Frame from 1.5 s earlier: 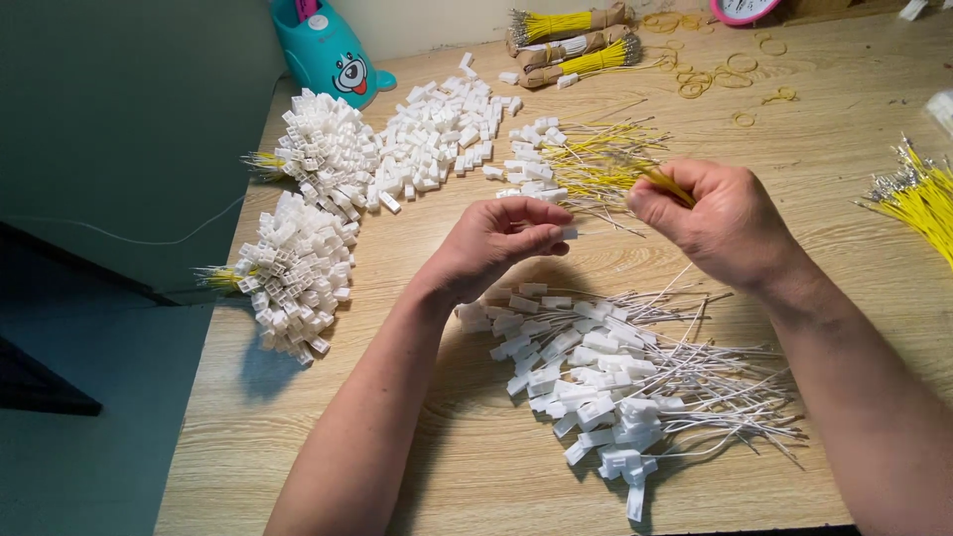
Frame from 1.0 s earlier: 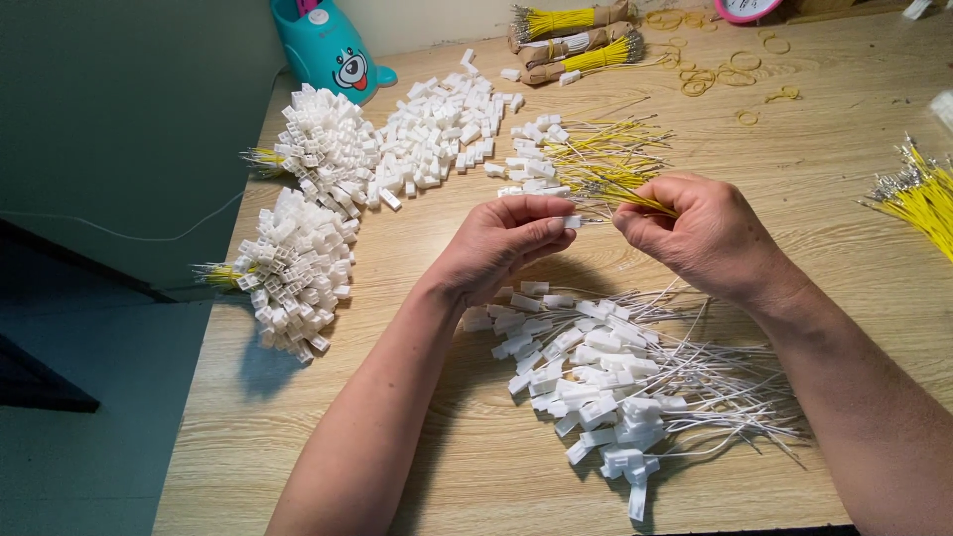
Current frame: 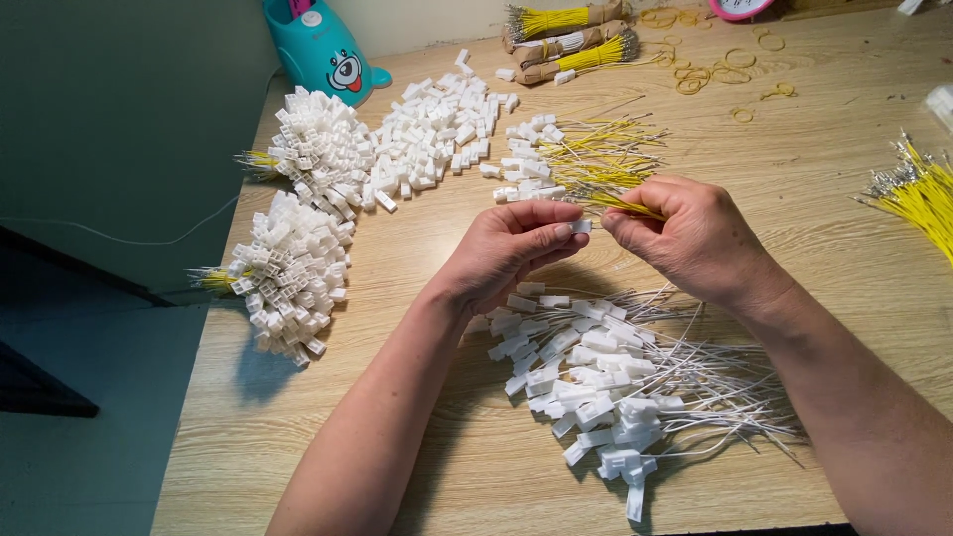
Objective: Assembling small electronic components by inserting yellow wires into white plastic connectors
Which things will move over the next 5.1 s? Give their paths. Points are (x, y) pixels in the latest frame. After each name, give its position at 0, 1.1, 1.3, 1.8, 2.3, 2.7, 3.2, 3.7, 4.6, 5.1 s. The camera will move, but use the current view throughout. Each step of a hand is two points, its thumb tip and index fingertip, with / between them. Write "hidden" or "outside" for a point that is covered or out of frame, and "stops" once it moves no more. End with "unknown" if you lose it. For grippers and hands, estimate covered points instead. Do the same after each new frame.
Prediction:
bunch of yellow wires: (625, 205) (713, 108) (694, 125) (635, 181) (631, 195) (605, 220) (669, 178) (633, 205) (636, 212) (633, 215)
white plastic connector with wire lead: (579, 226) (527, 197) (525, 207) hidden hidden hidden hidden hidden hidden hidden
white plastic connector with wire lead: (532, 289) (532, 289) (532, 289) (534, 288) (543, 228) (566, 248) (538, 200) (555, 214) (567, 223) (571, 225)
left hand: (571, 232)/(577, 210) (518, 205)/(523, 189) (526, 221)/(524, 187) (535, 300)/(534, 285) (542, 239)/(551, 231) (571, 253)/(578, 244) (523, 194)/(535, 191) (548, 215)/(558, 202) (559, 226)/(571, 208) (562, 228)/(571, 213)
right hand: (609, 221)/(613, 221) (702, 127)/(697, 129) (676, 143)/(678, 142) (613, 191)/(624, 215) (598, 215)/(604, 217) (588, 231)/(590, 249) (650, 192)/(646, 186) (617, 213)/(622, 214) (620, 233)/(620, 232) (614, 233)/(616, 233)

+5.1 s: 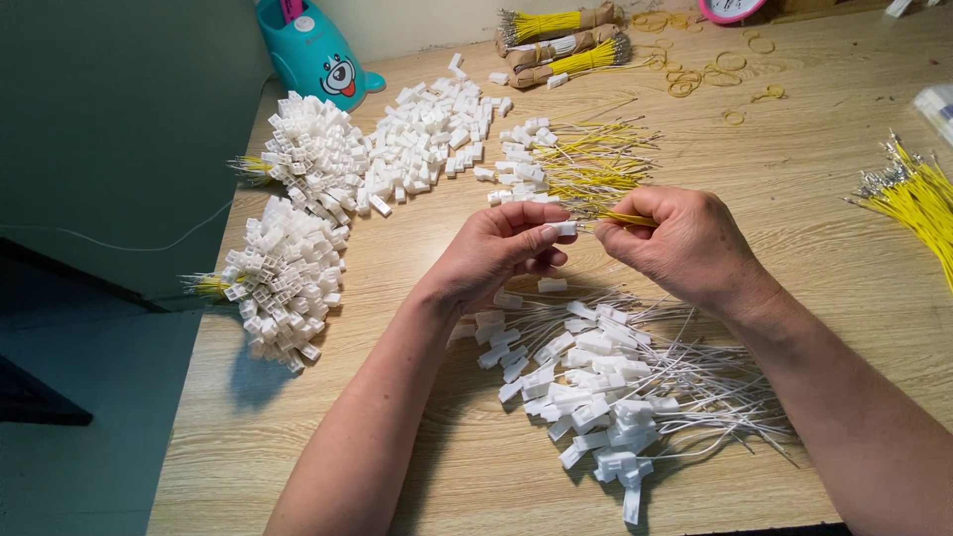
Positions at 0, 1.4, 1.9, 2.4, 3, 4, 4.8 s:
bunch of yellow wires: (625, 217) (660, 153) (618, 189) (608, 219) (601, 217) (614, 220) (610, 199)
white plastic connector with wire lead: (564, 228) (515, 214) hidden hidden hidden hidden hidden
white plastic connector with wire lead: (552, 284) (552, 284) (558, 288) (555, 238) (554, 237) (563, 235) (568, 236)
left hand: (555, 231)/(564, 216) (509, 211)/(502, 183) (555, 296)/(553, 280) (563, 239)/(571, 220) (561, 224)/(562, 213) (572, 223)/(573, 216) (579, 222)/(579, 218)
right hand: (607, 236)/(609, 235) (647, 169)/(647, 161) (606, 203)/(615, 215) (593, 233)/(605, 238) (589, 232)/(590, 244) (604, 239)/(609, 242) (601, 210)/(603, 227)

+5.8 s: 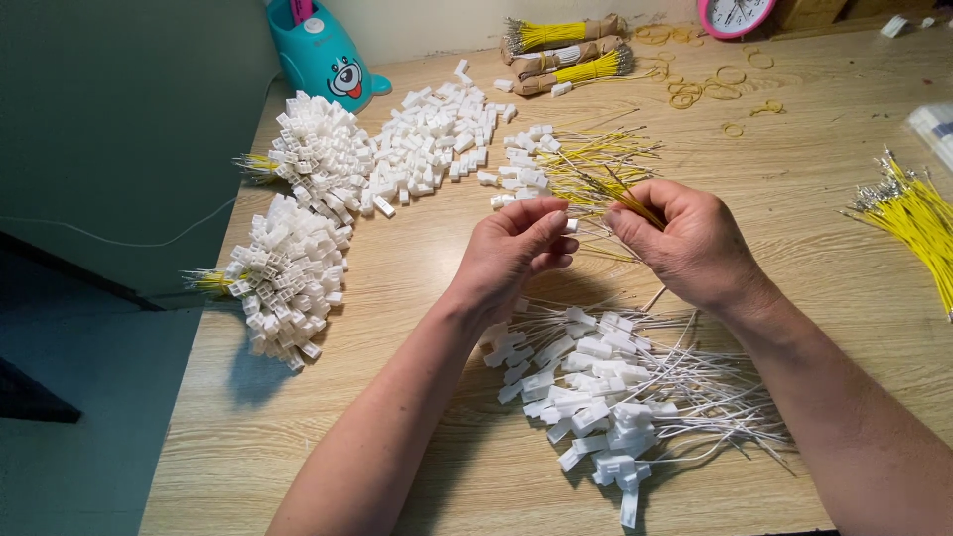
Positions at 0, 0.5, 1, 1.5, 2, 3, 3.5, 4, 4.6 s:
bunch of yellow wires: (631, 201) (636, 214) (637, 215) (632, 219) (625, 219) (625, 215) (636, 175) (610, 192) (599, 210)
white plastic connector with wire lead: (570, 225) (565, 223) (569, 226) (578, 232) (580, 235) (580, 230) (512, 238) (512, 238) hidden
white plastic connector with wire lead: hidden hidden hidden hidden hidden hidden (500, 291) (499, 290) (520, 227)
left hand: (562, 215)/(564, 208) (555, 213)/(560, 207) (556, 222)/(567, 209) (568, 227)/(574, 211) (571, 230)/(578, 218) (572, 226)/(577, 211) (504, 208)/(515, 184) (501, 300)/(510, 285) (520, 240)/(526, 221)
right hand: (613, 215)/(615, 218) (617, 232)/(618, 231) (618, 233)/(621, 237) (608, 236)/(614, 239) (602, 240)/(608, 243) (603, 235)/(605, 237) (638, 186)/(627, 182) (620, 203)/(618, 210) (603, 219)/(603, 230)

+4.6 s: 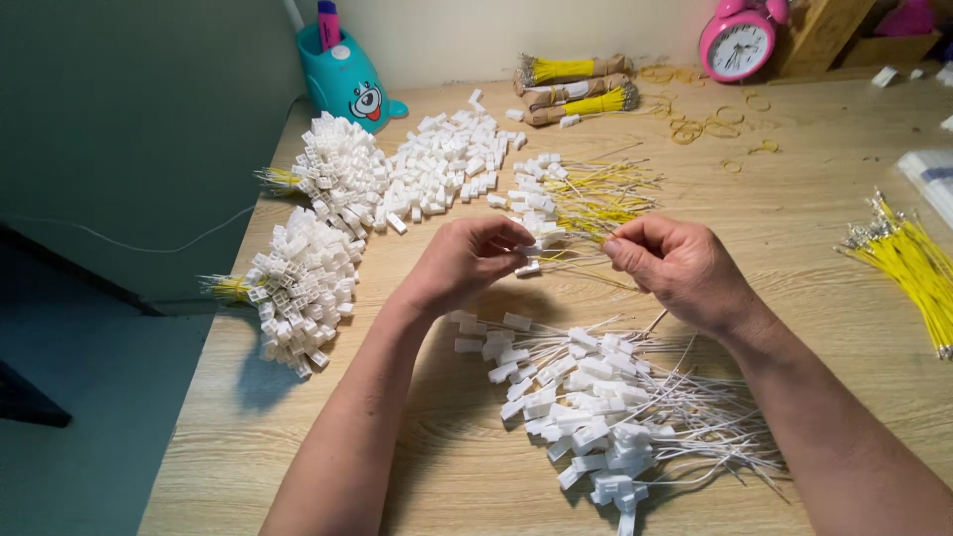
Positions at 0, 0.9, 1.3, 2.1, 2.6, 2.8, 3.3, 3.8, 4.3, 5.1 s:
bunch of yellow wires: (605, 235) (606, 240) (619, 245) (632, 244) (635, 243) (633, 244) (632, 245) (629, 245) (626, 251) (602, 232)
white plastic connector with wire lead: (529, 249) (571, 261) (570, 262) (572, 247) (572, 249) (574, 250) (580, 254) (583, 255) (587, 264) hidden
left hand: (528, 260)/(534, 243) (572, 243)/(575, 246) (570, 240)/(576, 248) (563, 244)/(569, 230) (565, 255)/(571, 233) (565, 253)/(572, 233) (573, 257)/(578, 236) (578, 257)/(581, 239) (580, 264)/(582, 247) (545, 220)/(548, 202)
right hand: (608, 244)/(608, 255) (606, 242)/(599, 254) (598, 257)/(600, 257) (614, 259)/(615, 258) (618, 262)/(618, 264) (618, 261)/(618, 266) (615, 265)/(619, 268) (612, 261)/(613, 264) (607, 263)/(611, 267) (606, 240)/(598, 251)

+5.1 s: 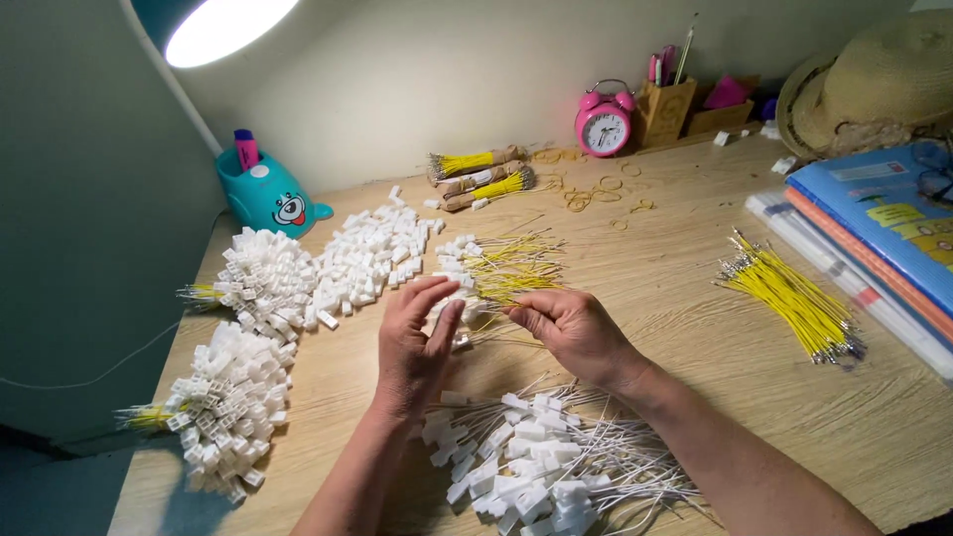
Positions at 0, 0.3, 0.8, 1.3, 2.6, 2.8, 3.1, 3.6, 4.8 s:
bunch of yellow wires: (509, 302) (504, 315) (538, 301) (533, 305) (538, 300) (537, 301) (535, 306) (537, 314) (534, 316)
white plastic connector with wire lead: (454, 399) (454, 399) (454, 398) (470, 365) (472, 320) (472, 320) (475, 321) (477, 322) (493, 328)
left hand: (458, 299)/(458, 283) (492, 315)/(493, 314) (446, 403)/(452, 379) (465, 371)/(470, 360) (454, 306)/(475, 308) (456, 307)/(475, 311) (459, 306)/(477, 310) (461, 307)/(483, 310) (480, 313)/(495, 313)
right hand: (513, 309)/(510, 319) (498, 319)/(500, 337) (519, 311)/(529, 322) (515, 316)/(521, 327) (520, 317)/(520, 309) (522, 319)/(522, 313) (516, 320)/(520, 312) (516, 321)/(520, 317) (515, 327)/(520, 327)

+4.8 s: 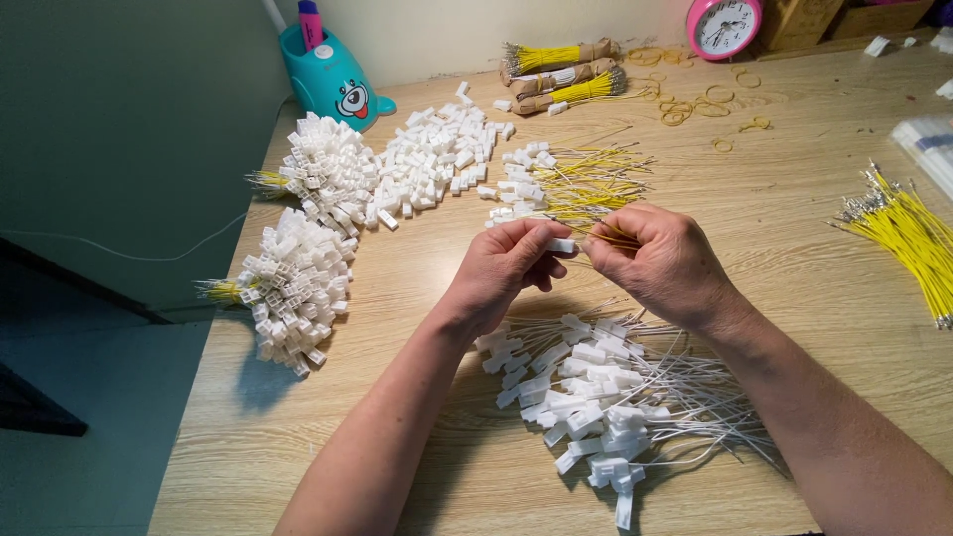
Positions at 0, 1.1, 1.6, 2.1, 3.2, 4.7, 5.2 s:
bunch of yellow wires: (612, 235) (642, 178) (648, 170) (722, 123) (655, 174) (625, 158) (603, 143)
white plastic connector with wire lead: (560, 246) (547, 299) hidden hidden hidden hidden hidden
white plastic connector with wire lead: hidden (459, 317) (459, 317) (459, 317) (459, 317) (451, 257) (531, 182)
left hand: (549, 226)/(566, 229) (499, 213)/(502, 203) (583, 302)/(578, 297) (582, 296)/(573, 293) (506, 224)/(507, 194) (445, 259)/(458, 247) (521, 178)/(531, 163)
right hand: (588, 245)/(594, 246) (633, 182)/(633, 179) (636, 178)/(633, 186) (700, 133)/(693, 136) (641, 179)/(647, 179) (601, 184)/(595, 190) (601, 165)/(596, 175)

